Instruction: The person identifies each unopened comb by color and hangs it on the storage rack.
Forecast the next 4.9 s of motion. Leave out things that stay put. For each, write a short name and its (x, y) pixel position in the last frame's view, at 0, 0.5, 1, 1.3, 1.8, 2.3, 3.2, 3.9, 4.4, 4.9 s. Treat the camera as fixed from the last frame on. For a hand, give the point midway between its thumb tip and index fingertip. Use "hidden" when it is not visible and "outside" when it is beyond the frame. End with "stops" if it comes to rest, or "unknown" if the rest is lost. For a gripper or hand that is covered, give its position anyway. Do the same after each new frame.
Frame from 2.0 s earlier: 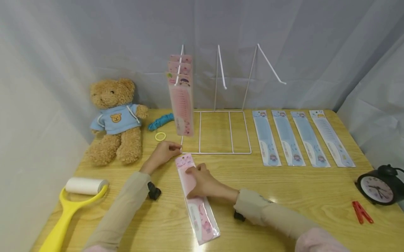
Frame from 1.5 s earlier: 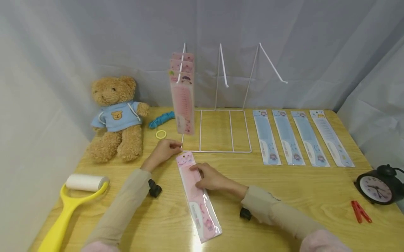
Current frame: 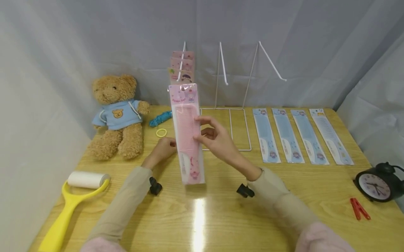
packaged pink comb: (188, 137) (184, 128) (185, 122) (184, 119) (183, 110) stops
right hand: (190, 129) (186, 119) (186, 115) (185, 115) (186, 115) (200, 121) (249, 129) (256, 136) stops

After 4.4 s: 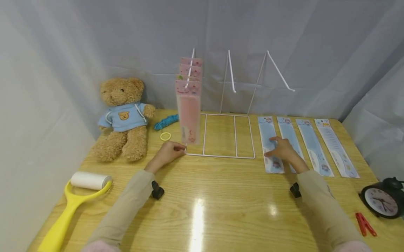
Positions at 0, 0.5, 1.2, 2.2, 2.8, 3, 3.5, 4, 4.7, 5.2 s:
packaged blue comb: (271, 144) (270, 145) (273, 139) (290, 129) (282, 133) (280, 135) (276, 129) (272, 119) (266, 106) (265, 101)
right hand: (260, 145) (262, 144) (269, 139) (282, 144) (274, 146) (274, 147) (269, 141) (263, 131) (257, 118) (258, 112)

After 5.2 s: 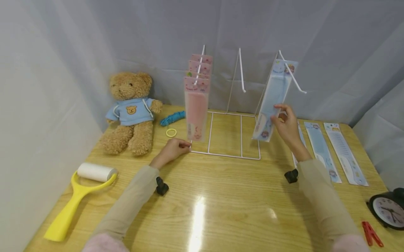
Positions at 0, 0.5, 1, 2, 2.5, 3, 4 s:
packaged blue comb: (274, 102) (272, 96) (271, 94) (267, 92) stops
packaged blue comb: (302, 139) (302, 139) (302, 139) (302, 139) (302, 139) (294, 150) (296, 149)
right hand: (266, 113) (265, 107) (262, 110) (285, 127) (287, 142) (286, 143) (291, 142)

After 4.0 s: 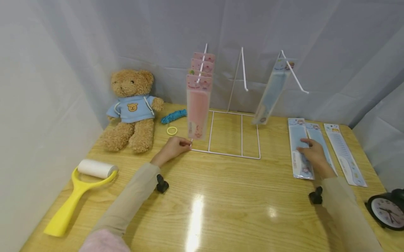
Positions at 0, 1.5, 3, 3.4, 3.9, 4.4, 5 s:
packaged blue comb: (300, 148) (302, 137) (281, 112) (278, 106) (277, 102) (275, 97) (275, 97)
right hand: (291, 142) (296, 144) (272, 119) (269, 113) (267, 116) (269, 120) (294, 131)

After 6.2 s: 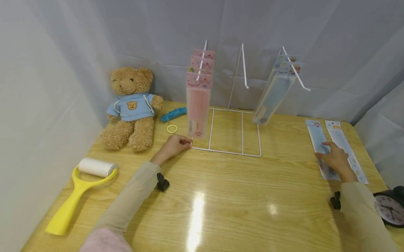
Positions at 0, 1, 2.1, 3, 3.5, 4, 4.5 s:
packaged blue comb: (322, 148) (317, 152) (318, 135) (298, 136) (290, 126) (285, 113) (282, 107)
right hand: (310, 146) (310, 148) (311, 143) (292, 145) (282, 135) (277, 124) (272, 121)

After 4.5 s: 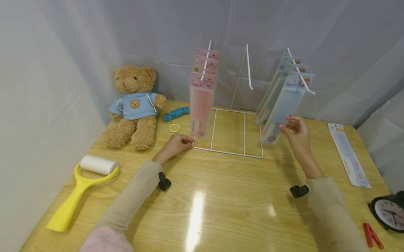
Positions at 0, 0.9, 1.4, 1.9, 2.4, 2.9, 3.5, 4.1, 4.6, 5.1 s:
packaged lavender wide-tooth comb: (348, 155) (348, 155) (348, 155) (348, 155) (347, 154) (345, 157) (333, 159) (324, 151) hidden (317, 135)
right hand: (275, 123) (284, 130) (313, 138) (335, 148) (337, 154) (334, 158) (322, 157) (313, 151) (308, 146) (303, 149)

